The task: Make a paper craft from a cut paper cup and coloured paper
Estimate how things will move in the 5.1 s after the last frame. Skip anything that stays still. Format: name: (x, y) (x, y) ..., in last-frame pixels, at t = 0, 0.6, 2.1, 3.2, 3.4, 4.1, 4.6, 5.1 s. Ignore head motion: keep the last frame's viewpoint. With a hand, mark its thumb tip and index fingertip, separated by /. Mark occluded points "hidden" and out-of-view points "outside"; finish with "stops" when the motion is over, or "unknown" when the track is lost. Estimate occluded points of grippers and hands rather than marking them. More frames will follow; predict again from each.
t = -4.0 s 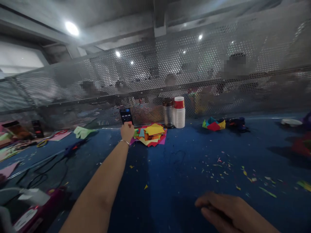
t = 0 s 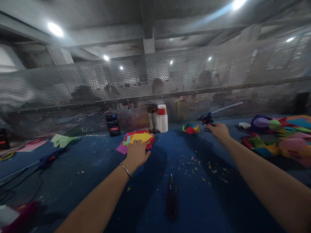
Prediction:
blue hot glue gun with cord and glue stick: (207, 119) (170, 138) (179, 158) (161, 144) (157, 143) (172, 151) (172, 153) (180, 148)
left hand: (149, 151)/(148, 146) (180, 145)/(178, 141) (182, 169)/(174, 138) (169, 138)/(167, 138) (160, 134)/(160, 140) (168, 139)/(176, 147) (166, 141)/(165, 138) (190, 161)/(172, 132)
right hand: (203, 123)/(204, 121) (179, 153)/(182, 153) (184, 144)/(184, 146) (192, 190)/(198, 193) (187, 210)/(196, 214) (186, 165)/(182, 166) (179, 166)/(175, 159) (189, 155)/(184, 156)

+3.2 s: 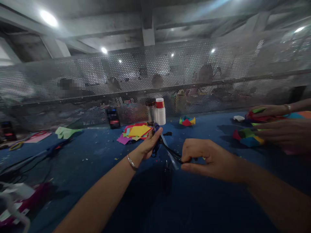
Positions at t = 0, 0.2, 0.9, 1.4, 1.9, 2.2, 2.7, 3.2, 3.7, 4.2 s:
blue hot glue gun with cord and glue stick: (155, 131) (153, 130) (166, 137) (167, 139) (173, 134) (166, 130) (175, 131) (189, 132) (199, 126) (198, 123)
left hand: (165, 128)/(163, 128) (157, 125)/(157, 130) (163, 127)/(171, 136) (162, 131)/(162, 129) (183, 147)/(168, 123) (171, 136)/(151, 120) (172, 143)/(164, 133) (179, 150)/(175, 128) outside/(228, 220) unknown
right hand: (181, 169)/(186, 171) (177, 185)/(185, 189) (179, 152)/(176, 153) (173, 152)/(170, 147) (182, 142)/(178, 143) (176, 159)/(170, 161) (182, 139)/(177, 147) (180, 141)/(181, 147) (194, 129)/(194, 131) (194, 130)/(196, 136)

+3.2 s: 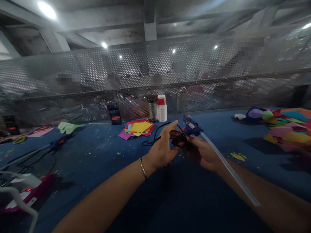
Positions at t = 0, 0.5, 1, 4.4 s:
blue hot glue gun with cord and glue stick: (191, 128) (201, 122) (200, 120) (151, 127)
left hand: (180, 145)/(178, 123) (201, 225)/(227, 208) unknown
right hand: (182, 137)/(183, 143) (196, 125)/(195, 128) (196, 127)/(197, 133) outside

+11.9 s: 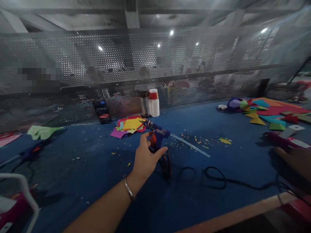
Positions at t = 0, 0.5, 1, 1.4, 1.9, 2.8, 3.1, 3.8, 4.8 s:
blue hot glue gun with cord and glue stick: (158, 133) (159, 134) (163, 131) (164, 131) (167, 134) (170, 139) (175, 142) (190, 119) (190, 121)
left hand: (166, 146)/(153, 134) (160, 140)/(150, 132) (168, 144)/(148, 128) (172, 147)/(155, 132) (177, 154)/(162, 139) (181, 157)/(174, 146) (184, 164)/(177, 150) (196, 207)/(200, 189) (162, 170)/(163, 162)

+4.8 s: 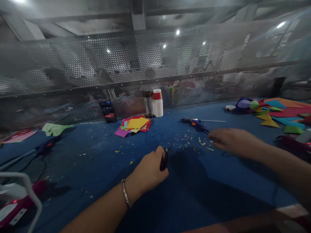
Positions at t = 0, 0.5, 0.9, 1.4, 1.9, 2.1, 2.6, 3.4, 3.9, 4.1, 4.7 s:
dark thread snips: (165, 160) (169, 155) (169, 147) (170, 147) (176, 148) (180, 148) (179, 145) (187, 151) (187, 151) (187, 151) (184, 148)
stack of coloured paper squares: (136, 124) (136, 124) (137, 123) (138, 122) (152, 140) (158, 148) (160, 149) (151, 154) (154, 149) (155, 145) (152, 141)
thin pen: hidden hidden hidden hidden (167, 125) (167, 125) (167, 125) (177, 135) (188, 141) (188, 140) (187, 139)
left hand: (164, 170)/(164, 162) (174, 162)/(170, 155) unknown
right hand: (212, 143)/(208, 145) (174, 152)/(177, 159) (176, 154)/(177, 160) (177, 154)/(179, 159) (181, 153)/(184, 158) (184, 151)/(191, 157) (183, 144)/(186, 148) (185, 137)/(187, 140) (195, 146)/(202, 150) (193, 146)/(196, 149) (190, 153)/(194, 154)

